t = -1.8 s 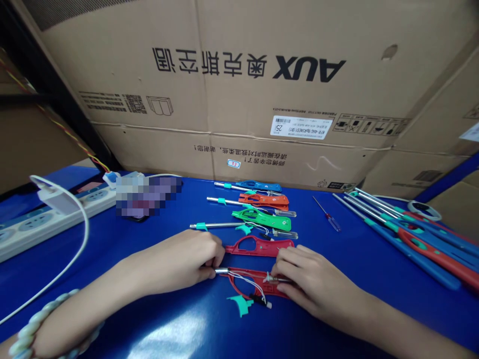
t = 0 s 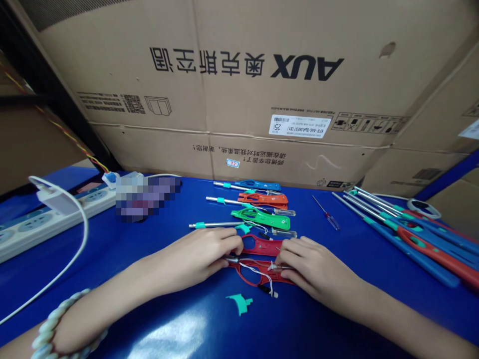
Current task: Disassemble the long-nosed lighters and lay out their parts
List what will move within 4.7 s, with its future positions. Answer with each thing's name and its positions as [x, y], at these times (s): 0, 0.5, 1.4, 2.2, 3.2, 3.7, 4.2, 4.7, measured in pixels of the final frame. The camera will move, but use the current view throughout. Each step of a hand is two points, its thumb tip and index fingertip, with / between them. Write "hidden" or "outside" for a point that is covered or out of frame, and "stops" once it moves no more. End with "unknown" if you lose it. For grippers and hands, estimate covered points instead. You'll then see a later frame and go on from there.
left hand: [228, 256]/[237, 261] [231, 256]/[242, 262] [233, 252]/[245, 260] [227, 255]/[237, 264] [229, 257]/[233, 267] [231, 258]/[232, 270] [229, 252]/[230, 265] [232, 258]/[242, 262]

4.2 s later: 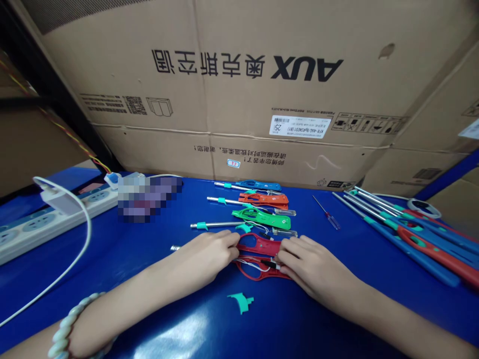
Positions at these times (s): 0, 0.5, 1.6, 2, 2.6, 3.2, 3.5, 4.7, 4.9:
left hand: [230, 252]/[231, 264] [234, 257]/[243, 261] [232, 258]/[249, 261] [230, 255]/[251, 259] [227, 255]/[249, 262] [225, 257]/[248, 261] [226, 255]/[248, 261] [236, 262]/[258, 260] [236, 262]/[260, 259]
right hand: [281, 262]/[280, 266] [283, 262]/[278, 266] [281, 265]/[264, 261] [280, 266]/[263, 262] [279, 267]/[263, 262] [281, 265]/[254, 258] [281, 266]/[256, 260] [283, 265]/[280, 269] [283, 266]/[282, 271]

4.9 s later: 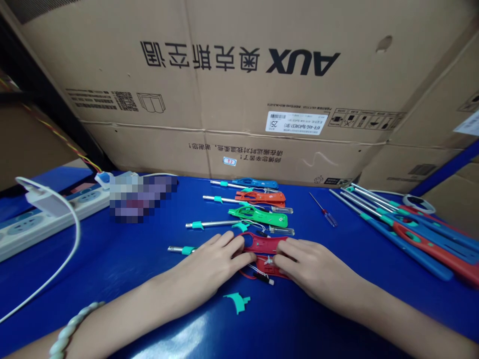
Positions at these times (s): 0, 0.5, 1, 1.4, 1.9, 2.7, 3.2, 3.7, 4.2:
left hand: [232, 262]/[256, 259] [233, 263]/[259, 260] [226, 261]/[261, 256] [227, 260]/[246, 270] [226, 259]/[246, 266] [230, 259]/[249, 264] stops
right hand: [280, 265]/[278, 269] [275, 279]/[274, 274] [277, 268]/[278, 275] [276, 262]/[281, 271] stops

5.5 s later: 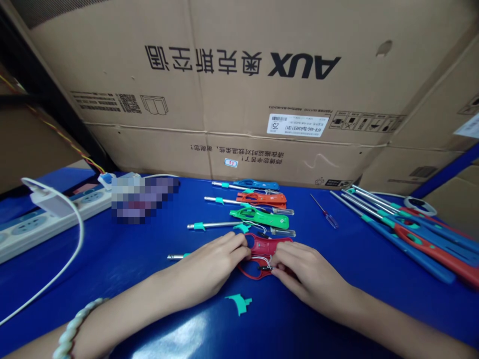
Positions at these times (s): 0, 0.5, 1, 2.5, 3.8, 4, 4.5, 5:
teal plastic trigger: [240, 303] [242, 305] [254, 272] [255, 269] [260, 265] stops
left hand: [234, 261]/[252, 264] [242, 293]/[254, 283] [249, 271]/[252, 274] [249, 261]/[256, 264] [256, 258]/[266, 262] [253, 255]/[266, 259] [252, 254]/[262, 256] [252, 254]/[262, 255]

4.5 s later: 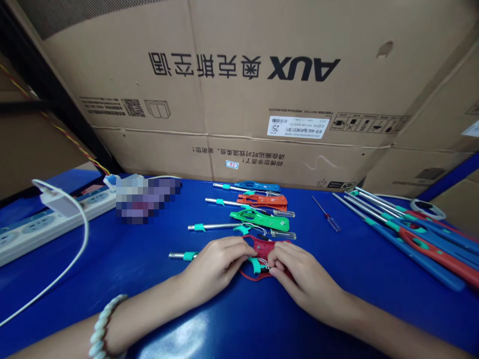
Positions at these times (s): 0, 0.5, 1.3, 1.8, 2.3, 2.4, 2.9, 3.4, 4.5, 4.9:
left hand: [250, 256]/[260, 259] [250, 256]/[260, 258] [257, 267]/[256, 265] [256, 264]/[257, 264] [257, 265]/[259, 263] [257, 266]/[259, 264] [257, 267]/[257, 266] [252, 293]/[261, 275] [245, 278]/[256, 275] [237, 247]/[246, 256]
right hand: [275, 266]/[275, 275] [274, 265]/[274, 276] [274, 264]/[274, 275] [274, 262]/[274, 272] [273, 264]/[274, 275] [273, 265]/[275, 275] [273, 269]/[273, 278] [276, 283]/[268, 282] [271, 270]/[262, 271] [269, 271]/[266, 275]

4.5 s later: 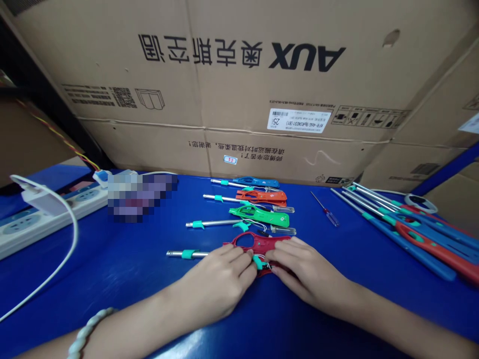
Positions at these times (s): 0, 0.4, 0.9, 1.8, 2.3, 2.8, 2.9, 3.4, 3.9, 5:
red lighter shell half (cover with teal switch): [260, 243] [260, 243] [260, 243] [263, 244] [262, 237] [263, 231] [263, 231] [261, 239] [268, 234] [270, 261]
left hand: [248, 275]/[258, 271] [238, 243]/[248, 252] [237, 241]/[242, 238] [239, 242]/[245, 239] [237, 240]/[246, 234] [236, 238]/[246, 227] [236, 238]/[246, 229] [241, 236]/[244, 236] [243, 237]/[244, 245] [239, 257]/[242, 254]
right hand: [273, 266]/[264, 267] [271, 267]/[268, 271] [285, 241]/[276, 238] [285, 239]/[283, 239] [284, 230]/[284, 231] [285, 225]/[285, 227] [285, 226]/[285, 228] [290, 234]/[285, 241] [301, 236]/[293, 240] [285, 274]/[280, 257]

